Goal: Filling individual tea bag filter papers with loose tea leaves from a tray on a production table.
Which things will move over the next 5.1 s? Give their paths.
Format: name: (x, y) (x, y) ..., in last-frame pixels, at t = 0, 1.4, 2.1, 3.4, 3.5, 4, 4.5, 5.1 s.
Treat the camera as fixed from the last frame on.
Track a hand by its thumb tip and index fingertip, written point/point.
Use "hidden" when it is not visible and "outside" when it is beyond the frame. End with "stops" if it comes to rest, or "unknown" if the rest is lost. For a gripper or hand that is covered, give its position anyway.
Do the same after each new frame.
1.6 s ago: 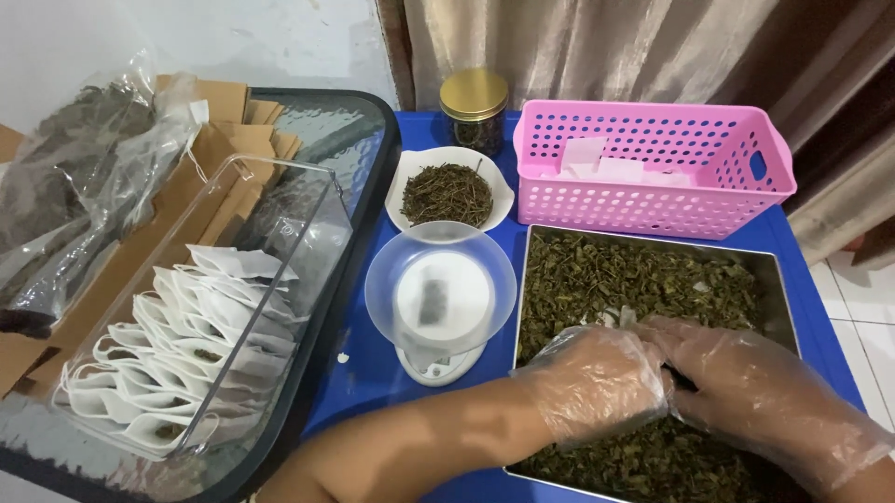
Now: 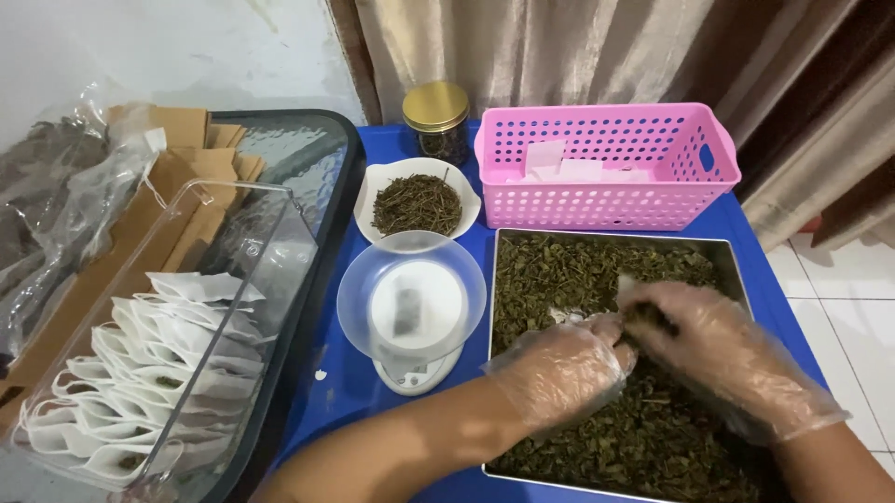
loose green tea leaves: (615, 356) (700, 380) (699, 382) (771, 385) (792, 398) (771, 401) (731, 390) (716, 388)
left hand: (595, 359)/(602, 343) (636, 402)/(655, 350) (633, 406)/(611, 322) (614, 316)/(616, 275) (613, 311)/(614, 273) (613, 332)/(629, 327) (633, 400)/(641, 367) (643, 425)/(635, 428)
right hand: (632, 333)/(616, 307) (677, 289)/(667, 257) (662, 463)/(636, 323) (676, 280)/(678, 245) (674, 280)/(679, 240) (685, 277)/(676, 246) (695, 264)/(677, 261) (658, 299)/(648, 290)

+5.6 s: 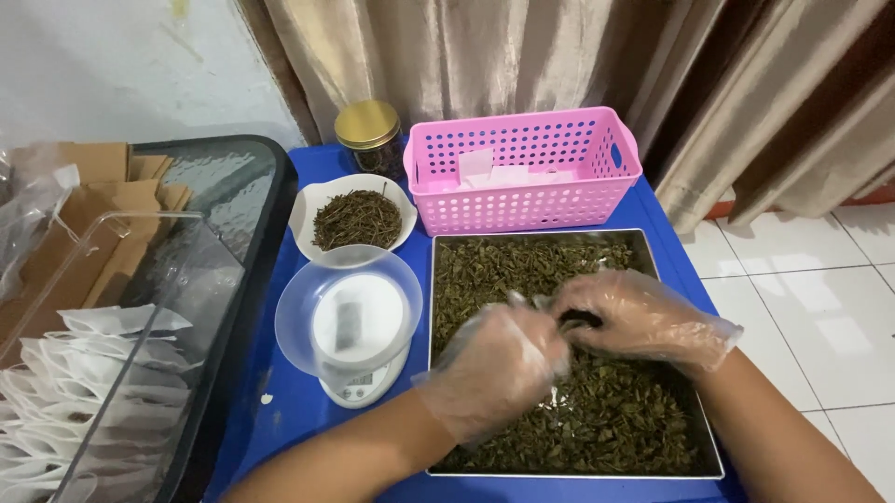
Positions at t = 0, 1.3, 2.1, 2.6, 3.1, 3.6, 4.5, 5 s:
filled white tea bag: (348, 323) (348, 323) (334, 301) (324, 285) (133, 262) (121, 297) (157, 305) (148, 311)
loose green tea leaves: (566, 349) outside stops
left hand: (543, 331)/(534, 339) (495, 333)/(457, 354) (553, 266)/(520, 229) outside/(92, 441) (14, 499)/outside (37, 497)/outside (48, 481)/outside (46, 485)/outside
right hand: (566, 336)/(546, 322) (528, 315)/(511, 288) (237, 289)/(266, 277) (218, 292)/(215, 310) outside (13, 331)/outside (96, 313)/(106, 309) (95, 314)/(96, 321)

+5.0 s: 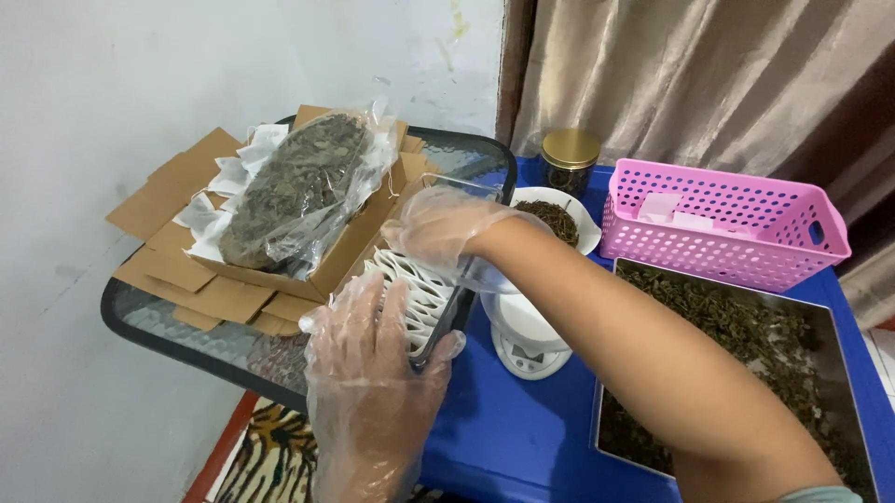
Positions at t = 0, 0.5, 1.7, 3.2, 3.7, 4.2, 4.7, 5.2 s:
filled white tea bag: (406, 249) (412, 242) (420, 237) stops
loose green tea leaves: (727, 356) (727, 356) (727, 356) (797, 403) (794, 402) (816, 403) stops
left hand: (458, 334)/(398, 284) (456, 334)/(401, 288) (455, 336)/(396, 285) (680, 411)/(701, 370) (682, 416)/(688, 365) (681, 407)/(675, 371) (654, 402)/(651, 393) (665, 404)/(660, 393)
right hand: (422, 239)/(413, 244) (403, 212)/(431, 231) (450, 181)/(468, 216) (766, 430)/(731, 369) (777, 386)/(757, 352) (805, 353)/(770, 329) (801, 332)/(779, 315) (800, 331)/(775, 315)

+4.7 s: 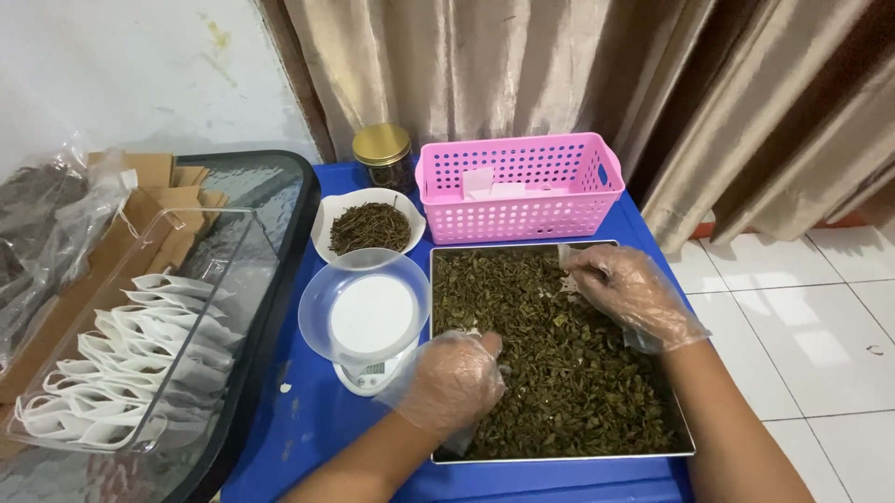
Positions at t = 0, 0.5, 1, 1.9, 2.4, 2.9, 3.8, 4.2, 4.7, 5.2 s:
empty white drawstring tea bag: hidden hidden hidden hidden (468, 174) (499, 166) (549, 221) (513, 301) (511, 319) (515, 341)
empty white drawstring tea bag: hidden hidden hidden hidden hidden (530, 188) (571, 204) (529, 274) (537, 245) (546, 214)
left hand: (486, 380)/(483, 372) (495, 379)/(490, 369) (497, 359)/(505, 338) (510, 385)/(513, 342) (501, 389)/(512, 341) (510, 373)/(516, 323) (513, 351)/(507, 299) (503, 341)/(509, 304) (489, 328)/(492, 335) (492, 331)/(496, 340)
right hand: (579, 276)/(561, 265) (579, 275)/(560, 265) (570, 280)/(555, 268) (469, 199)/(464, 193) (482, 153)/(472, 164) (536, 157)/(535, 150) (567, 231)/(563, 215) (542, 294)/(534, 292) (524, 293)/(513, 295) (566, 206)/(551, 199)

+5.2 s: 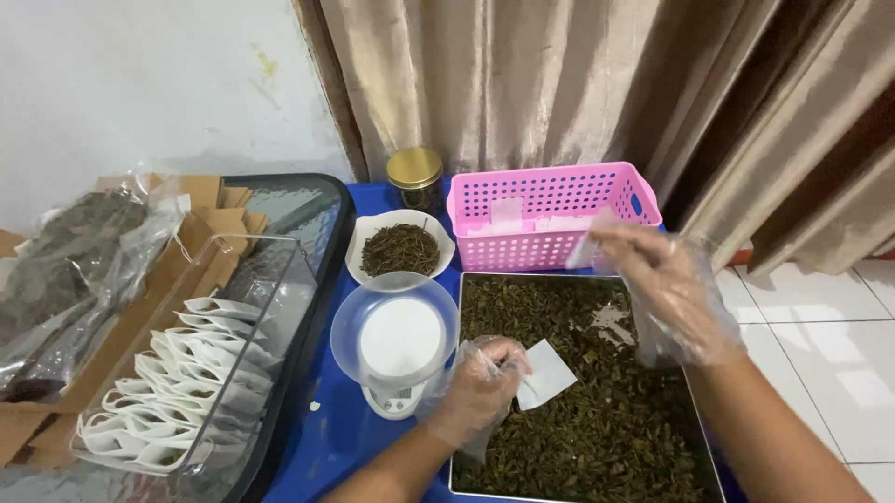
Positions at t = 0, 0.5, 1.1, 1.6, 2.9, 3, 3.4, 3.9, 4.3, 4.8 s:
empty white drawstring tea bag: (544, 373) (542, 360) (527, 335) (545, 332) (541, 350) (540, 352) (539, 354) (530, 368) (533, 377) (537, 386)
left hand: (521, 361)/(524, 370) (523, 351)/(528, 362) (535, 361)/(526, 336) (536, 364)/(531, 340) (548, 364)/(533, 377) (551, 367)/(529, 380) (528, 366)/(515, 378) (530, 360)/(519, 382) (520, 361)/(503, 387) (535, 368)/(533, 397)
right hand: (604, 246)/(588, 236) (593, 222)/(591, 183) (540, 367)/(536, 359) (568, 335)/(560, 341) (545, 368)/(542, 372) (541, 372)/(544, 377) (553, 361)/(549, 365) (555, 376)/(527, 366) (540, 380)/(541, 370) (534, 386)/(532, 352)

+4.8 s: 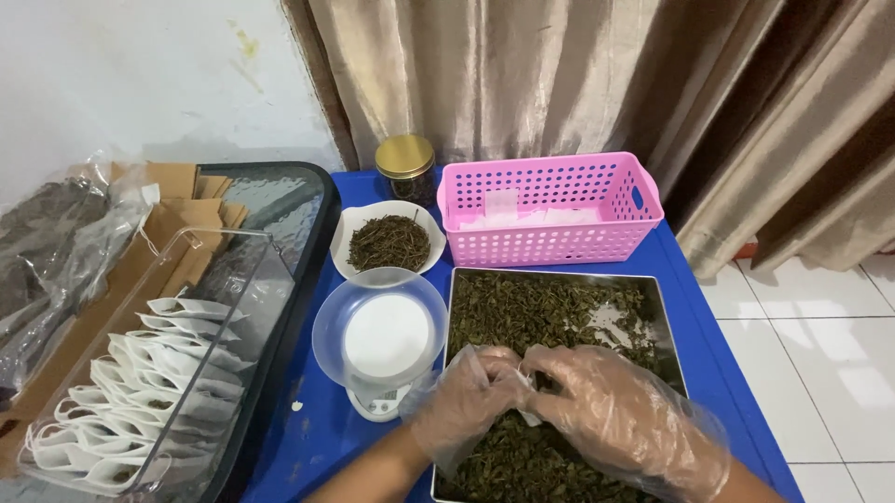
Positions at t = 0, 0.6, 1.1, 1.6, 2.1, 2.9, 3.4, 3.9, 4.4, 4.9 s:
empty white drawstring tea bag: (527, 397) (535, 411) (535, 403) (522, 406) (528, 428) (530, 384) (535, 381) (537, 389) (522, 376) (519, 377)
left hand: (526, 378)/(523, 408) (531, 385)/(535, 396) (538, 442)/(556, 369) (550, 411)/(532, 405) (576, 443)/(542, 414) (517, 375)/(523, 371) (513, 393)/(515, 362) (508, 394)/(511, 346) (518, 383)/(526, 376) (536, 387)/(530, 364)
right hand: (524, 398)/(523, 360) (531, 400)/(538, 398) (537, 395)/(538, 385) (520, 437)/(517, 414) (526, 470)/(526, 422) (529, 420)/(514, 389) (527, 395)/(504, 379) (522, 424)/(519, 414) (540, 390)/(529, 379) (539, 376)/(534, 377)

